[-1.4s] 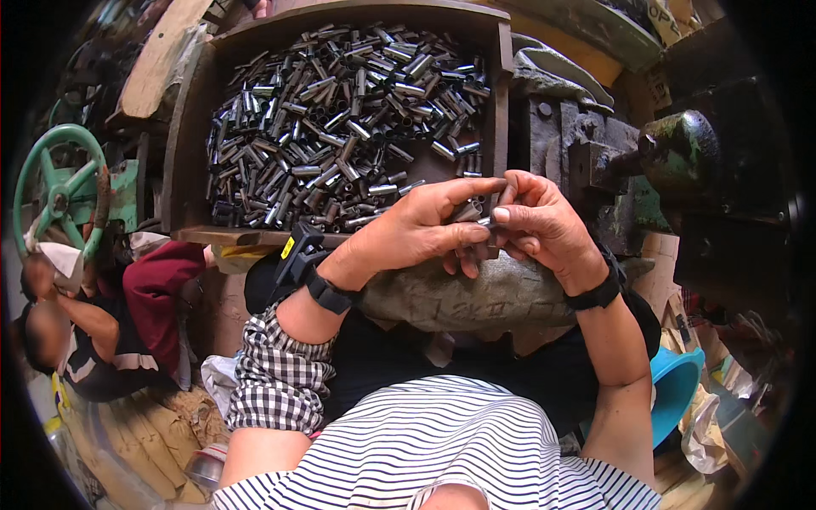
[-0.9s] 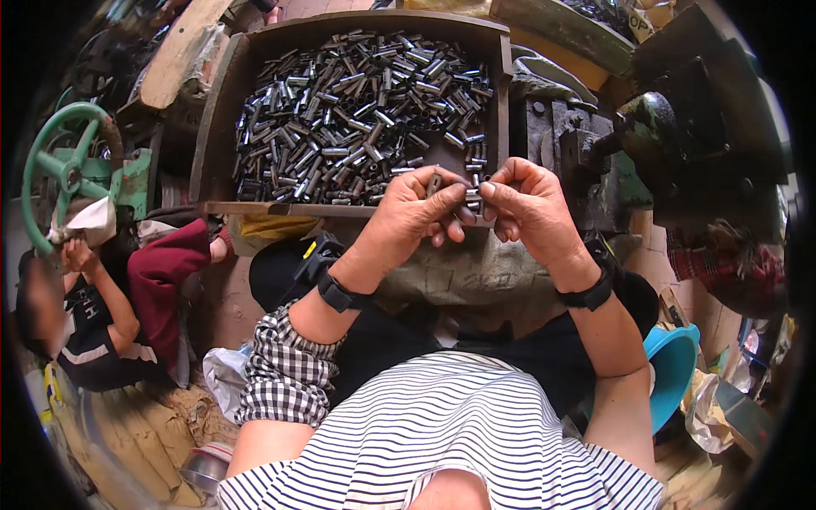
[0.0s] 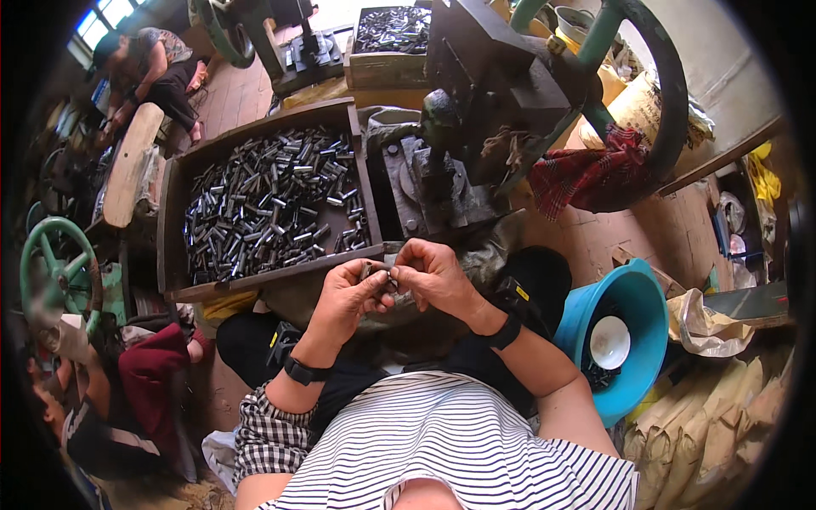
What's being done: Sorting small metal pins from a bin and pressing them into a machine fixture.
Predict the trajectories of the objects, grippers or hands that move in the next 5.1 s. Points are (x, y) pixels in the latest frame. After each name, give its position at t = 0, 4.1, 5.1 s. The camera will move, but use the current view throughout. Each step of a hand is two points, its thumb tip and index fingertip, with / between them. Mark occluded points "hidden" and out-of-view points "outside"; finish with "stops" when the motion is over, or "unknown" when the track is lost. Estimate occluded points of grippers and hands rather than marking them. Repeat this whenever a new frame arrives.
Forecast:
left hand: (381, 271)/(386, 266) (329, 224)/(327, 213) (341, 241)/(333, 230)
right hand: (395, 270)/(398, 269) (636, 146)/(643, 133) (358, 204)/(364, 196)

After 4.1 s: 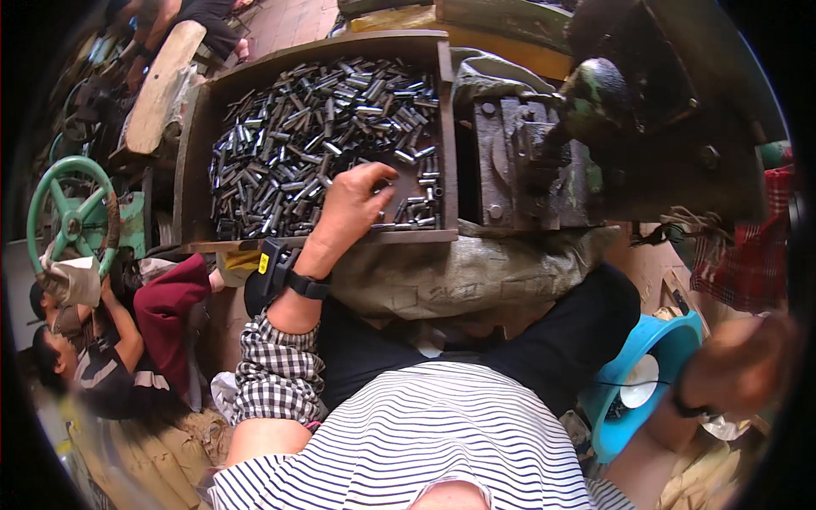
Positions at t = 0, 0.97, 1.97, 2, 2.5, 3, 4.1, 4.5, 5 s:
dark hollow metal tube: hidden hidden hidden hidden hidden hidden (392, 176) (374, 186) (414, 168)
left hand: (393, 188)/(393, 173) (403, 204)/(396, 189) (427, 196)/(418, 190) (428, 194)/(420, 189) (432, 188)/(435, 172) (423, 182)/(427, 178) (390, 190)/(398, 163) (389, 195)/(390, 186) (421, 204)/(417, 192)
right hand: (765, 313)/(777, 302) (433, 171)/(443, 163) (454, 201)/(455, 190) (455, 201)/(455, 191) (462, 188)/(457, 190) (462, 186)/(459, 187) (427, 171)/(433, 173) (410, 154)/(417, 148) (447, 201)/(458, 196)

